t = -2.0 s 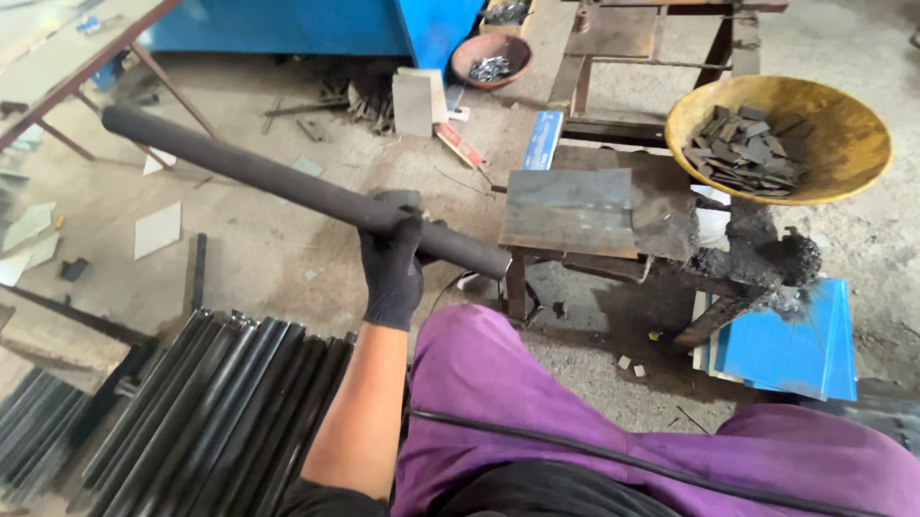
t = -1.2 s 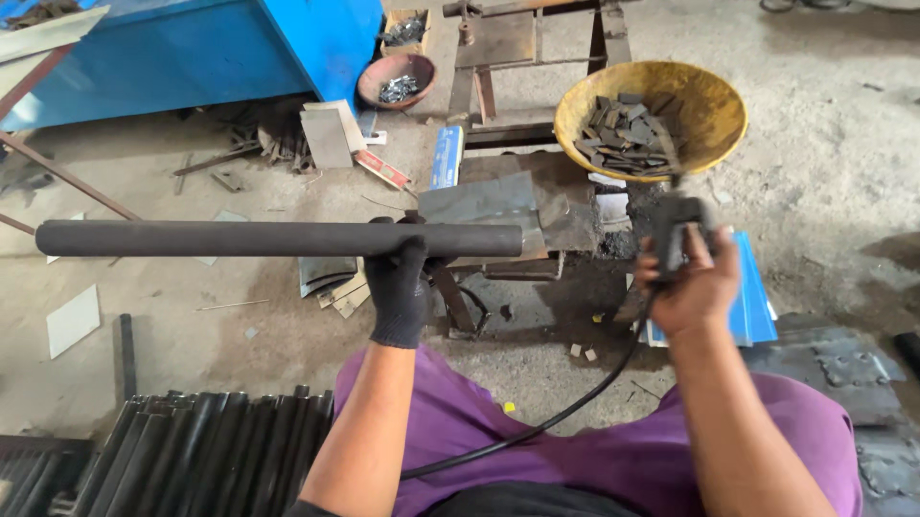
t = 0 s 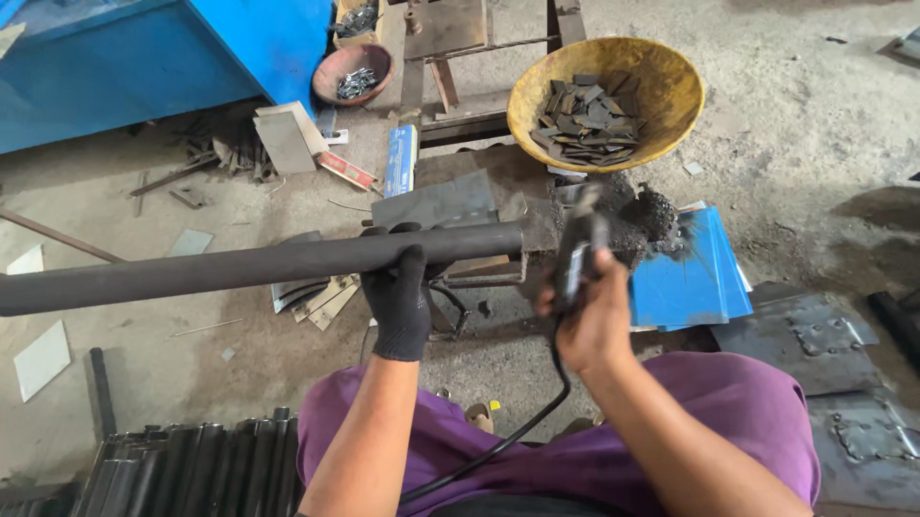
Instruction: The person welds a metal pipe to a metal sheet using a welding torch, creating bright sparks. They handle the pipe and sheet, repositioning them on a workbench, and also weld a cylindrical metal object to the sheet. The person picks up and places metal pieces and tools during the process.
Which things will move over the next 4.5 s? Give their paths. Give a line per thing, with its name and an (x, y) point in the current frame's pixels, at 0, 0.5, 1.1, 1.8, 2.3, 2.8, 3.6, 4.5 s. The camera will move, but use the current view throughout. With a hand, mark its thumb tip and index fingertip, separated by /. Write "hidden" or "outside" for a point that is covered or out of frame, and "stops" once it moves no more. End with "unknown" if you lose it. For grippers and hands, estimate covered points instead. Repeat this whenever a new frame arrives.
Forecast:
long dark metal pipe: (266, 266) (274, 240) (332, 186) (361, 181) (374, 170) stops
welding electrode holder with cable: (578, 251) (590, 227) (611, 247) (611, 179) (581, 209) (587, 210) (585, 207) (574, 214)
left hand: (419, 252)/(386, 231) (423, 234)/(393, 214) (460, 198)/(435, 185) (466, 191)/(443, 180) (474, 186)/(458, 178) stops
right hand: (592, 253)/(554, 259) (612, 237)/(588, 218) (601, 283)/(612, 229) (581, 227)/(617, 171) (566, 249)/(597, 198) (571, 248)/(600, 199) (568, 244)/(599, 198) (557, 251)/(588, 201)

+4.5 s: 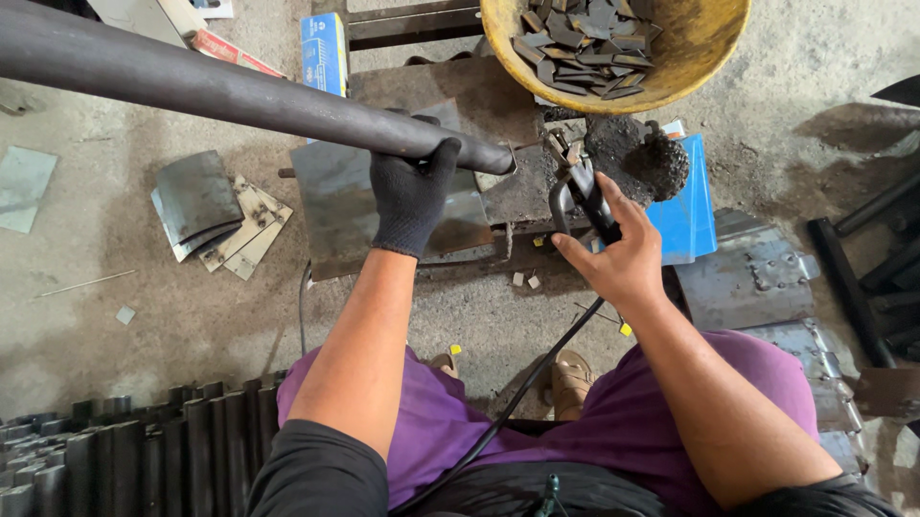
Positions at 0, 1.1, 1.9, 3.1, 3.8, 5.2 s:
long dark metal pipe: (302, 111) (295, 110) (296, 108) (300, 108) (300, 109) (281, 110)
welding electrode holder with cable: (582, 191) (566, 196) (568, 195) (570, 196) (562, 197) (555, 225)
left hand: (456, 145)/(431, 129) (451, 144)/(420, 123) (450, 144)/(423, 124) (449, 143)/(420, 124) (447, 141)/(423, 124) (399, 125)/(352, 105)
right hand: (557, 239)/(602, 174) (544, 244)/(586, 176) (548, 243)/(589, 175) (549, 247)/(588, 177) (560, 235)/(582, 185) (557, 261)/(565, 197)

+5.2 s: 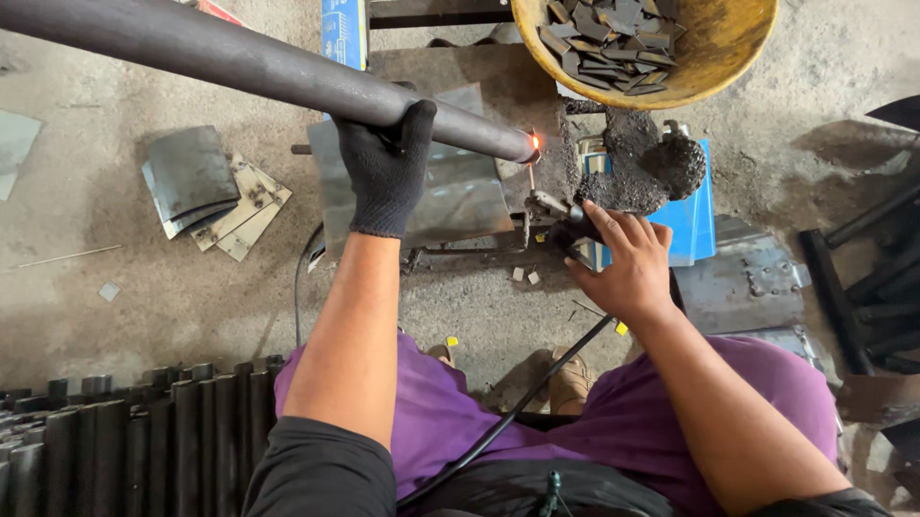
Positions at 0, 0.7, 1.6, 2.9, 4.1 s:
long dark metal pipe: (309, 80) (313, 72) (312, 75) (336, 89) (416, 61)
welding electrode holder with cable: (572, 227) (553, 225) (565, 218) (635, 219) (578, 219)
grey metal sheet: (413, 172) (406, 170) (414, 176) (413, 179) (526, 61)
left hand: (430, 109)/(382, 83) (440, 106)/(392, 78) (443, 109)/(399, 83) (425, 102)/(357, 79) (493, 104)/(469, 84)
right hand: (570, 264)/(586, 200) (559, 257)/(570, 202) (564, 259)/(581, 196) (613, 251)/(659, 204) (567, 269)/(597, 199)

